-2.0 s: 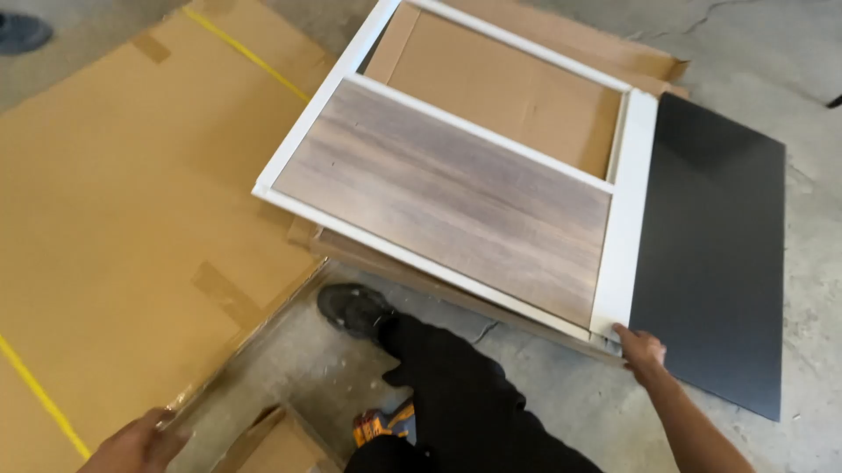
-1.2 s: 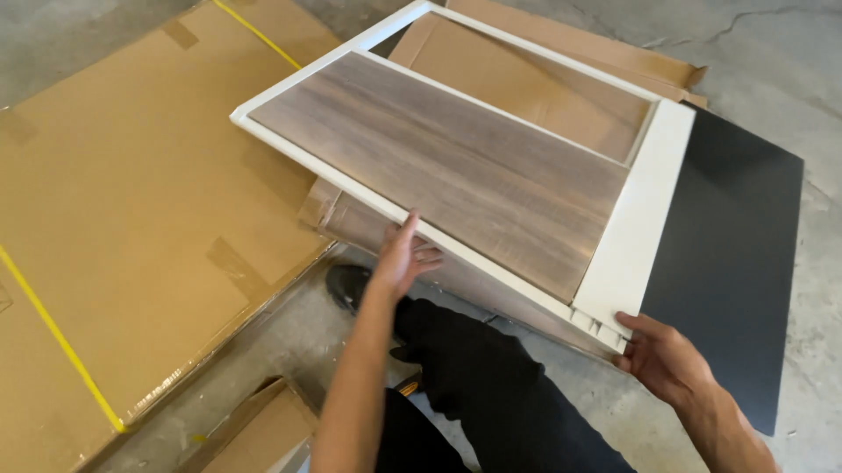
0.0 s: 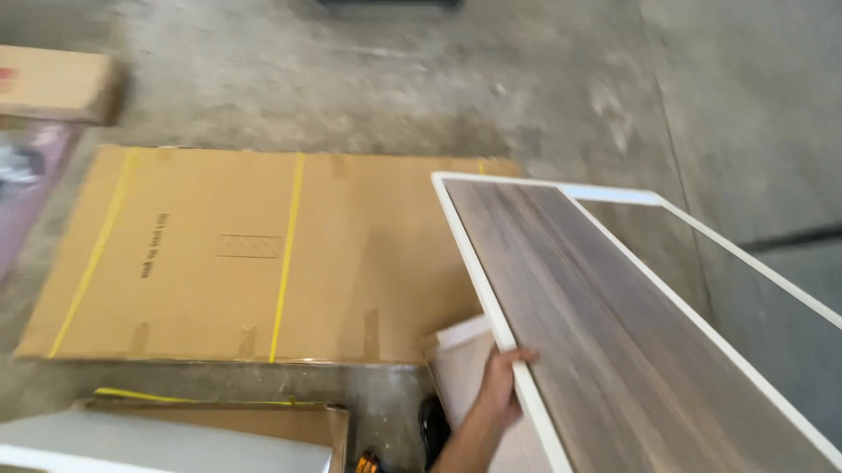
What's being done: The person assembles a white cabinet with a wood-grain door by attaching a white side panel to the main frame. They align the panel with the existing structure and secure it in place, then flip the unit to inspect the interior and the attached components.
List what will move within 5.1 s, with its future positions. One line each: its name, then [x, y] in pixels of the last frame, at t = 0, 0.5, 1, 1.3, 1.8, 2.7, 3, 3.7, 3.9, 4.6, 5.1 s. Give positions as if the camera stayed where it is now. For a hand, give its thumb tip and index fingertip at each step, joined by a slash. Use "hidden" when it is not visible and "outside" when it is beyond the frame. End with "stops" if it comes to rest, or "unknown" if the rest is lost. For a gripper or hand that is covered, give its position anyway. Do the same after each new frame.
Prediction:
white cabinet front frame with wood-grain door: [658, 335] outside outside outside outside outside outside outside outside outside outside
left hand: [537, 362]/[530, 355] outside outside outside outside outside outside outside outside outside outside

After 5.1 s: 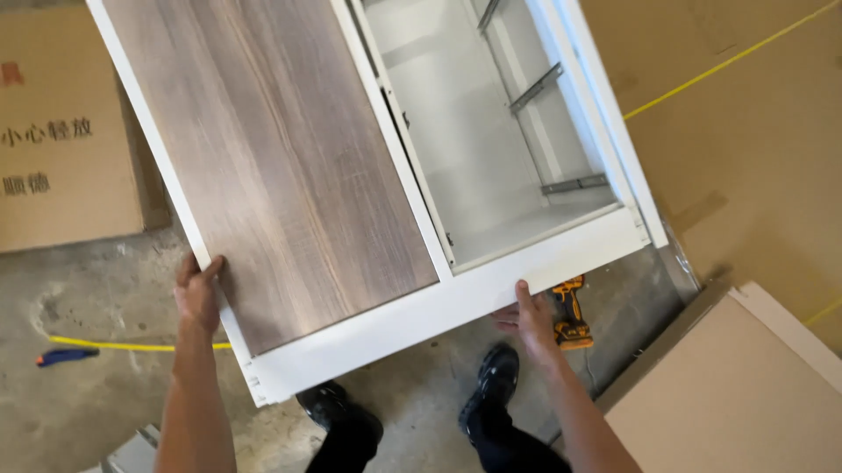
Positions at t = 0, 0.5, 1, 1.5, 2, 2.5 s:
white cabinet front frame with wood-grain door: [349, 138] [372, 185] [378, 198] [383, 206] [383, 202] [385, 210]
left hand: [218, 259]/[206, 249] [220, 259]/[203, 277] [228, 245]/[202, 263] [237, 249]/[221, 277] [236, 246]/[222, 271] [233, 239]/[220, 267]
right hand: [517, 277]/[511, 294] [597, 209]/[622, 186] [597, 176]/[617, 148] [602, 175]/[606, 146] [602, 179]/[606, 154] [605, 184]/[611, 165]

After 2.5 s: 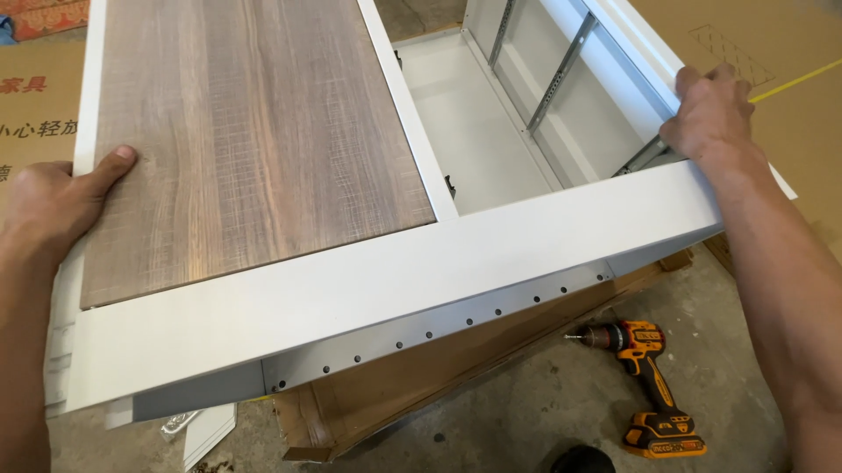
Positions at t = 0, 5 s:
left hand: [129, 147]/[105, 204] [129, 135]/[146, 176]
right hand: [680, 130]/[683, 104] [678, 120]/[702, 101]

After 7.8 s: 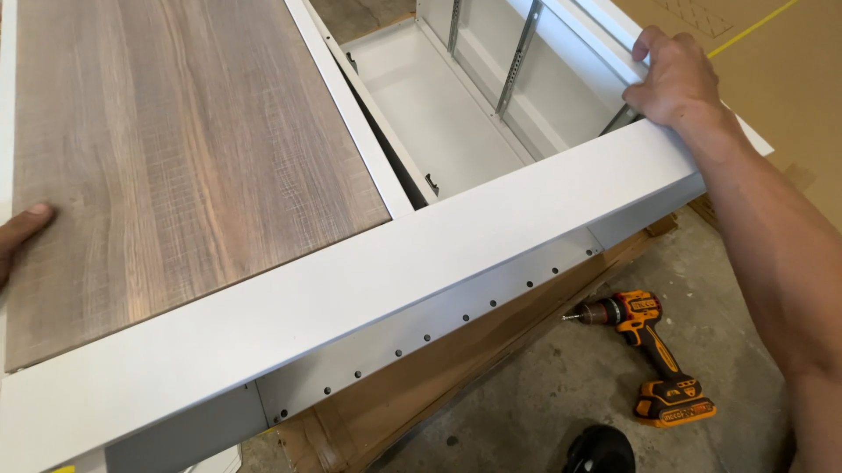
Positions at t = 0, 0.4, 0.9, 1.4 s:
left hand: [53, 208]/[79, 219] [63, 220]/[80, 216] [50, 224]/[60, 228] [53, 224]/[47, 219]

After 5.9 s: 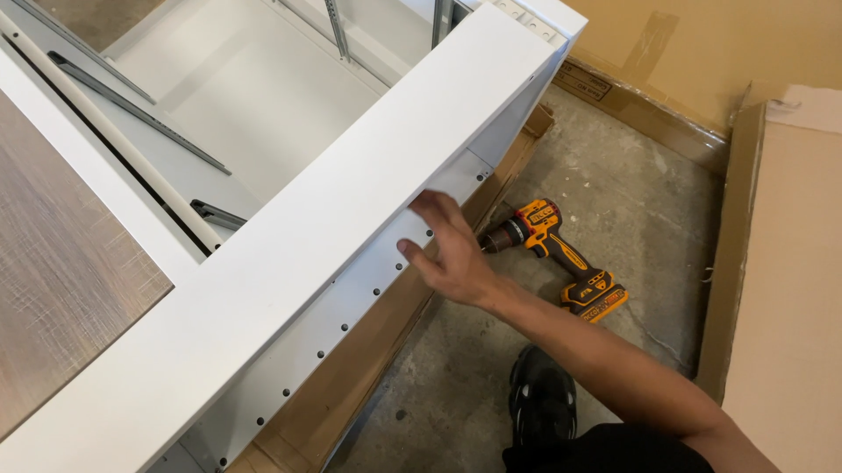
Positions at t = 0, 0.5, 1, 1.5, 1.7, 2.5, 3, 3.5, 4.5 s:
white cabinet front frame with wood-grain door: [92, 223] [99, 220] [107, 215] [70, 126] [92, 115] [108, 104] [76, 98] [86, 102] [112, 140]
right hand: [404, 239]/[404, 198] [531, 151]/[570, 122] [548, 95]/[526, 87] [511, 47]/[508, 10] [511, 55]/[519, 14] [517, 51]/[523, 19] [532, 34]/[534, 3] [529, 40]/[527, 15] [455, 164]/[461, 135]

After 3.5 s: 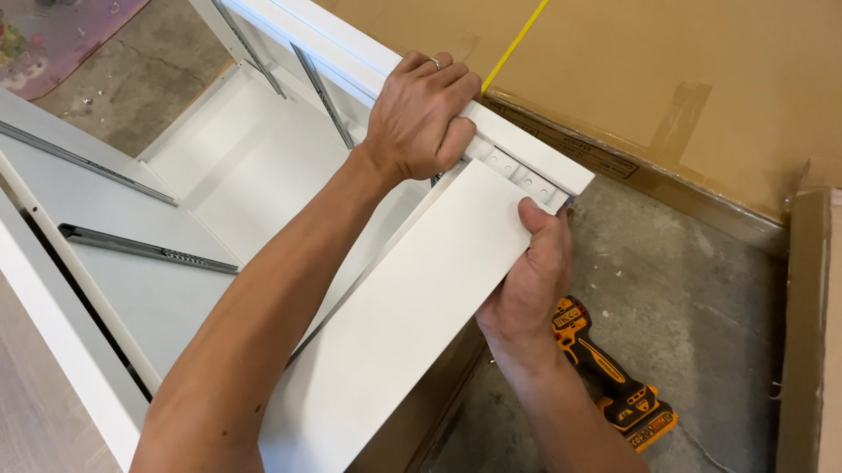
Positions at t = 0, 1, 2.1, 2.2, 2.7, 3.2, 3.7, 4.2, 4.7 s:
white cabinet front frame with wood-grain door: [59, 361] [72, 424] [26, 412] [6, 408] outside outside outside outside outside
left hand: [454, 124]/[453, 112] [435, 397]/[392, 238] [431, 383]/[392, 242] [421, 399]/[364, 247] outside outside outside outside outside
right hand: [528, 210]/[525, 174] [459, 315]/[467, 271] [380, 317]/[396, 263] [381, 333]/[393, 279] [281, 467]/[282, 410] [298, 452]/[298, 401] [318, 449]/[320, 394] [357, 407]/[364, 356] unknown

